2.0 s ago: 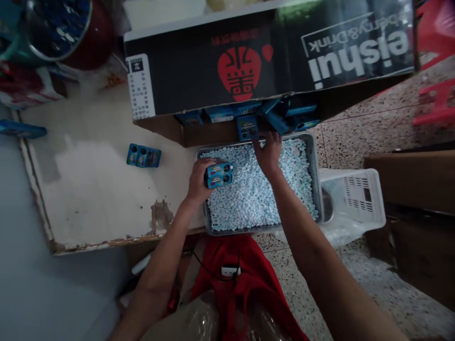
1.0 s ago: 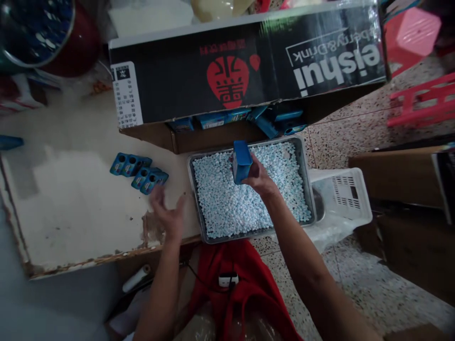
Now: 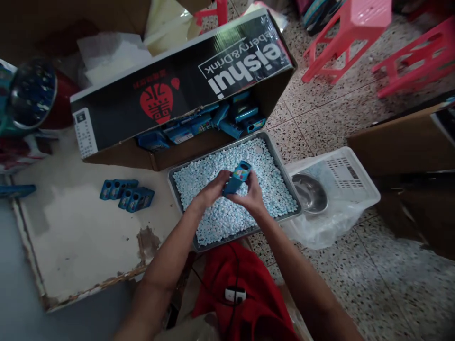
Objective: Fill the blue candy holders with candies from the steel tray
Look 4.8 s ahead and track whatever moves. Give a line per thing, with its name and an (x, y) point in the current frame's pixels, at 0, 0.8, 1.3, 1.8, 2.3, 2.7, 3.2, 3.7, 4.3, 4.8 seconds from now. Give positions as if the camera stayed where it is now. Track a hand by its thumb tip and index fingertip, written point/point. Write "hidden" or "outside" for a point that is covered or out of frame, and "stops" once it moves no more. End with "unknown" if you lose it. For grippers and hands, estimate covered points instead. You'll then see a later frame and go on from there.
blue candy holder: (237, 178) (257, 184) (240, 201) (233, 199) (226, 205) (184, 215) (186, 221) (208, 209) (227, 199) (224, 191)
blue candy holder: hidden (224, 140) (233, 185) (225, 190) (219, 196) (176, 206) (178, 213) (203, 201) (222, 189) (220, 182)
handful of pale blue candies: hidden hidden hidden hidden hidden hidden hidden (229, 189) (246, 187) (235, 186)
left hand: (229, 170)/(232, 177) (218, 132)/(212, 126) unknown
right hand: (226, 194)/(240, 168) (245, 199)/(262, 172) (232, 218)/(240, 182) (232, 214)/(234, 195) (225, 220)/(224, 193) (215, 179)/(209, 182) (199, 200)/(194, 190) (218, 177)/(219, 188) (257, 171)/(237, 180) (244, 178)/(239, 193)

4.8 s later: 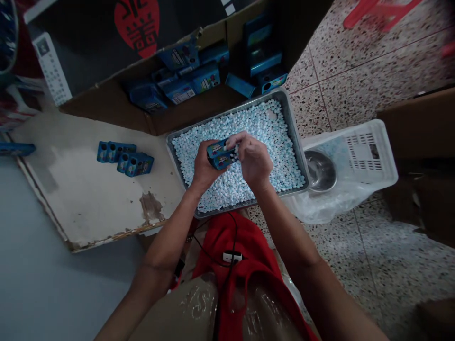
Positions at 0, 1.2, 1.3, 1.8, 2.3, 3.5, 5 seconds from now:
blue candy holder: (223, 160) (204, 168) (207, 170) (216, 169) (212, 167) (212, 164) (211, 169)
blue candy holder: (219, 149) (201, 157) (204, 159) (214, 158) (210, 156) (210, 154) (208, 158)
handful of pale blue candies: (235, 152) (230, 155) (228, 158) (228, 158) hidden (223, 156) (219, 161)
left hand: (231, 166)/(220, 145) (202, 172)/(201, 154) (207, 174)/(208, 156) (219, 171)/(213, 153) (215, 172)/(210, 152) (226, 176)/(216, 150) (217, 173)/(210, 155)
right hand: (247, 141)/(240, 161) (231, 146)/(230, 145) (241, 146)/(229, 150) (241, 152)/(222, 149) (264, 150)/(264, 145) (255, 155)/(229, 161) (232, 151)/(217, 161)

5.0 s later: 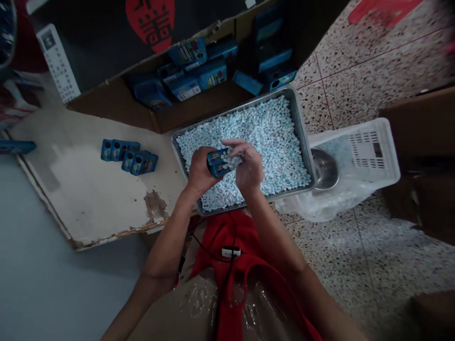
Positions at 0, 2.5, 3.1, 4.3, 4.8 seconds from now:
blue candy holder: (220, 168) (95, 172) stops
blue candy holder: (217, 156) (106, 170) stops
blue candy holder: (247, 82) (242, 70) hidden (247, 160) (233, 161)
blue candy holder: (282, 80) (271, 77) (252, 83) (248, 170) (240, 173)
left hand: (224, 171)/(218, 154) (231, 96)/(243, 79) unknown
right hand: (246, 150)/(229, 159) (272, 92)/(281, 66) (255, 101)/(252, 85) unknown

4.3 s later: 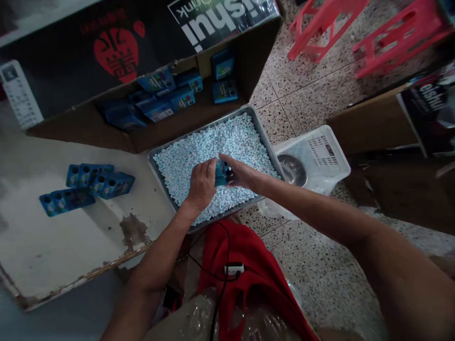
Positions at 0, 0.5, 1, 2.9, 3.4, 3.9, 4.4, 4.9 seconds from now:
blue candy holder: (220, 169) (207, 173) (169, 201) (182, 183) (203, 174) (201, 175) (191, 170) (199, 172)
blue candy holder: (223, 178) (214, 182) (173, 210) (183, 193) (203, 185) (202, 187) (195, 179) (203, 182)
handful of pale blue candies: hidden hidden hidden hidden (229, 173) (226, 164) (221, 161) (226, 161)
left hand: (215, 177)/(218, 160) (218, 187)/(199, 173) (183, 216)/(170, 201) (190, 204)/(182, 178) (210, 197)/(203, 166) (209, 196)/(197, 171) (206, 186)/(190, 166) (210, 186)/(195, 166)

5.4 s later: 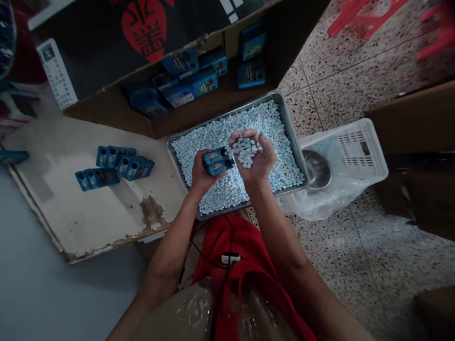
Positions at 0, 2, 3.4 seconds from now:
blue candy holder: (216, 157) (206, 167) (205, 163)
blue candy holder: (219, 168) (209, 178) (209, 174)
handful of pale blue candies: (246, 151) (221, 165) (233, 155)
left hand: (227, 175)/(212, 154) (221, 183)/(203, 162) (214, 183)/(198, 162)
right hand: (262, 132)/(245, 138) (231, 150)/(218, 160) (229, 149)/(233, 146)

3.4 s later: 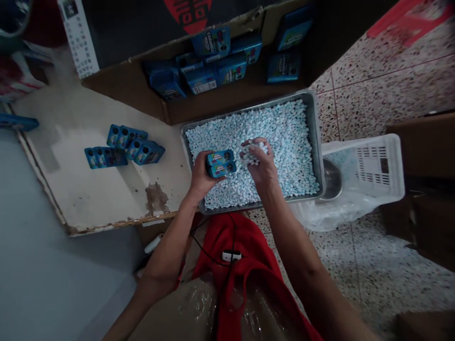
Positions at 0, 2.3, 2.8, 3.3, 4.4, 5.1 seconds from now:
blue candy holder: (220, 157) hidden (129, 183) stops
blue candy holder: (223, 170) hidden (115, 185) stops
blue candy holder: (284, 67) (284, 67) (272, 70) (251, 85) (277, 158) (247, 156)
blue candy holder: (166, 81) (166, 81) (166, 81) (166, 98) hidden (196, 125)
right hand: (251, 146)/(254, 143) (266, 114)/(271, 108) (265, 79)/(286, 68) (255, 84)/(262, 86) (281, 160)/(281, 159) (250, 165)/(249, 149)

